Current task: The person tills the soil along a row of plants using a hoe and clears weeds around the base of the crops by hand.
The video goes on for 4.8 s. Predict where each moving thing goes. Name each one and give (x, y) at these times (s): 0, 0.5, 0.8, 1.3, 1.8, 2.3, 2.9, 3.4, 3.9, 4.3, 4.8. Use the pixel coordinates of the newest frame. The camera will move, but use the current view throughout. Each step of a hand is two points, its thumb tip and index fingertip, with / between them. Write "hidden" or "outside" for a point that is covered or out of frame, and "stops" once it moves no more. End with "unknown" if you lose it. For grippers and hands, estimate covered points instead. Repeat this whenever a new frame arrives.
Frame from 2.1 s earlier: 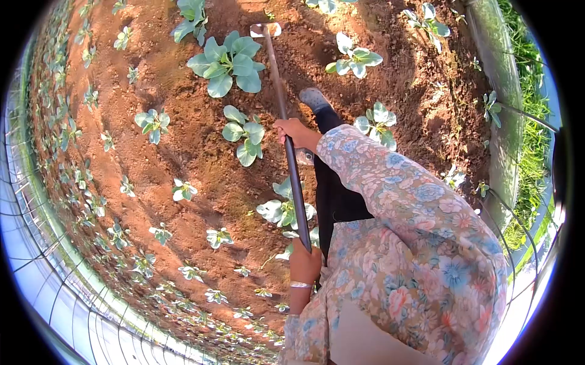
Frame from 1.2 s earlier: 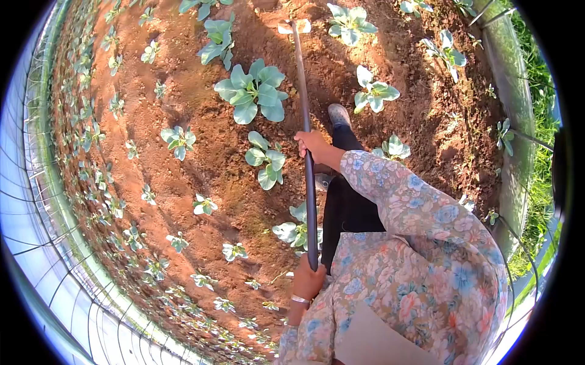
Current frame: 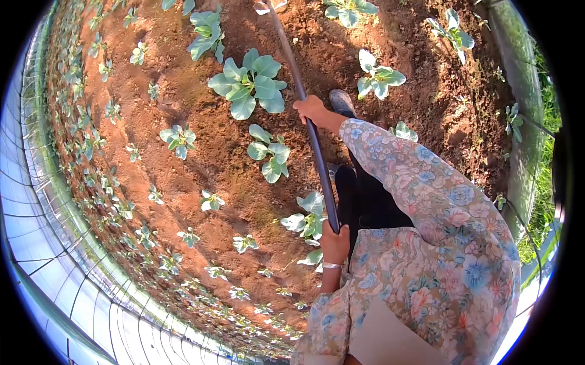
long-handled hoe: (303, 97) (342, 127) (335, 138) (333, 168) (289, 243) (357, 138) (376, 76) (367, 42) (327, 7) outside outside
left hand: (344, 229)/(335, 227) (351, 263)/(345, 256) (339, 271)/(332, 265) (322, 290)/(318, 284) (297, 353)/(287, 347) (298, 282)/(289, 275) (325, 192)/(314, 177) (281, 170)/(269, 155) (217, 60)/(219, 50) (194, 19)/(196, 12) (217, 9)/(216, 4)
right hand: (296, 107)/(302, 115) (333, 129)/(336, 140) (326, 140)/(329, 148) (324, 163)/(326, 169) (280, 239)/(282, 242) (336, 137)/(340, 141) (355, 85)/(354, 89) (346, 43)/(347, 48) (315, 23)/(310, 27) outside outside

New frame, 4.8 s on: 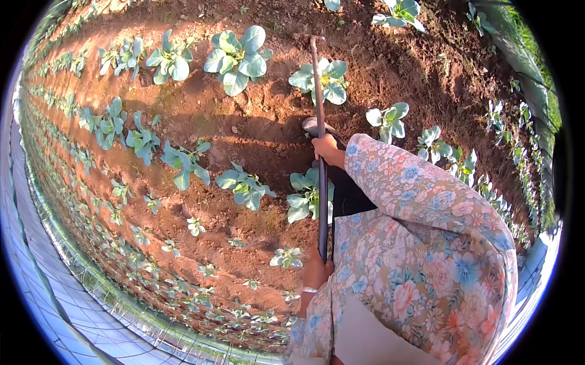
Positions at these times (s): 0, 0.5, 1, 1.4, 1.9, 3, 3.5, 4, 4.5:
long-handled hoe: (322, 137) (301, 102) (307, 133) (290, 104) (300, 143) (289, 126) (285, 105) (306, 138) (304, 201)
left hand: (330, 258)/(318, 250) (326, 234)/(316, 231) (325, 254)/(316, 250) (319, 231)/(310, 228) (327, 261)/(317, 257) (326, 239)/(321, 237) (329, 206)/(325, 205) (339, 266)/(333, 257) (364, 289)/(359, 285)
right hand: (313, 139)/(316, 145) (294, 110)/(300, 113) (302, 143)/(309, 142) (284, 115)/(291, 116) (297, 153)/(304, 154) (288, 144)/(296, 137) (285, 123)/(292, 120) (300, 143)/(304, 146) (302, 208)/(309, 213)

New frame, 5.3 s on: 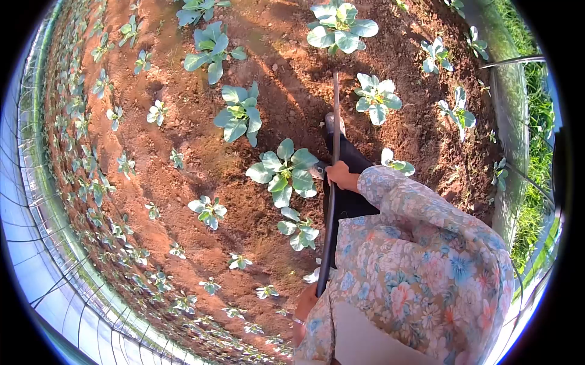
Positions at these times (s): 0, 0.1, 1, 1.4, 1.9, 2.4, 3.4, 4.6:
long-handled hoe: (335, 164) (336, 166) (304, 139) (272, 51) (253, 124) (244, 34) (232, 37) (262, 134)
left hand: (327, 290)/(321, 283) (326, 291)/(320, 285) (315, 270)/(307, 262) (300, 143)/(287, 145) (282, 257)/(270, 257) (256, 115)/(249, 118) (236, 104)/(231, 108) (305, 265)/(296, 264)
right hand: (326, 165)/(328, 175) (327, 165)/(328, 175) (297, 143)/(302, 147) (269, 60)/(272, 66) (250, 137)/(258, 140) (244, 51)/(249, 57) (230, 49)/(236, 52) (260, 147)/(268, 149)

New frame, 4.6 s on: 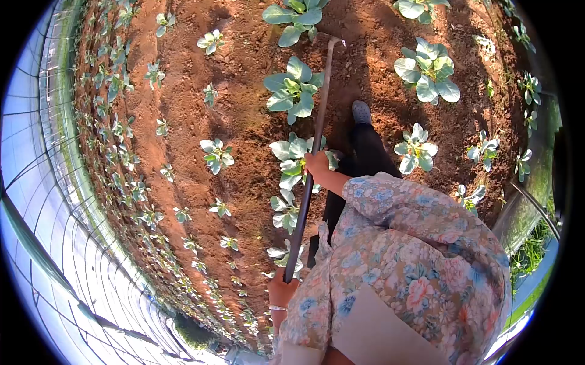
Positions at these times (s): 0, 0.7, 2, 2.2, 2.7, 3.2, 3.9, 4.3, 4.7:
long-handled hoe: (315, 151) (290, 116) (276, 183) (271, 200) (248, 99) (232, 151) (251, 124) (250, 164) (224, 166)
left hand: (295, 278)/(289, 274) (333, 227)/(329, 228) (307, 289)/(306, 284) (300, 309)/(298, 304) (283, 192)/(283, 190) (241, 242)/(240, 238) (273, 213)/(273, 208) (264, 254)/(265, 251) (255, 267)/(254, 262)
right hand: (305, 155)/(310, 159) (287, 124)/(295, 129) (278, 183)/(283, 184) (276, 197)/(280, 200) (254, 93)/(257, 98) (234, 147)/(238, 152) (259, 117)/(263, 120) (257, 157)/(260, 161) (228, 165)/(232, 167)

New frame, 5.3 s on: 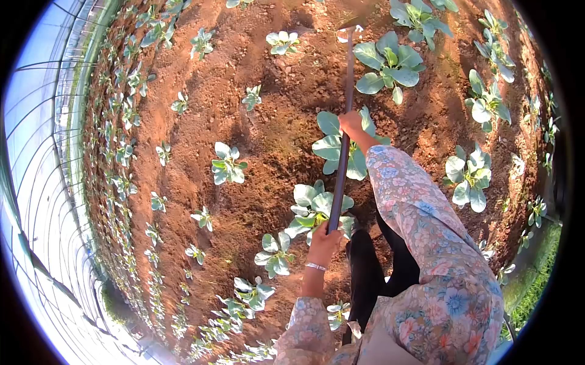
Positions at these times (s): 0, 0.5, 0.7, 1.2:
long-handled hoe: (348, 117) (318, 132) (338, 121) (370, 124)
left hand: (339, 237)/(337, 229) (307, 290)/(305, 276) (344, 269)/(339, 259) (373, 240)/(368, 236)
right hand: (336, 120)/(339, 125) (298, 132)/(302, 140) (319, 120)/(324, 129) (359, 123)/(361, 130)

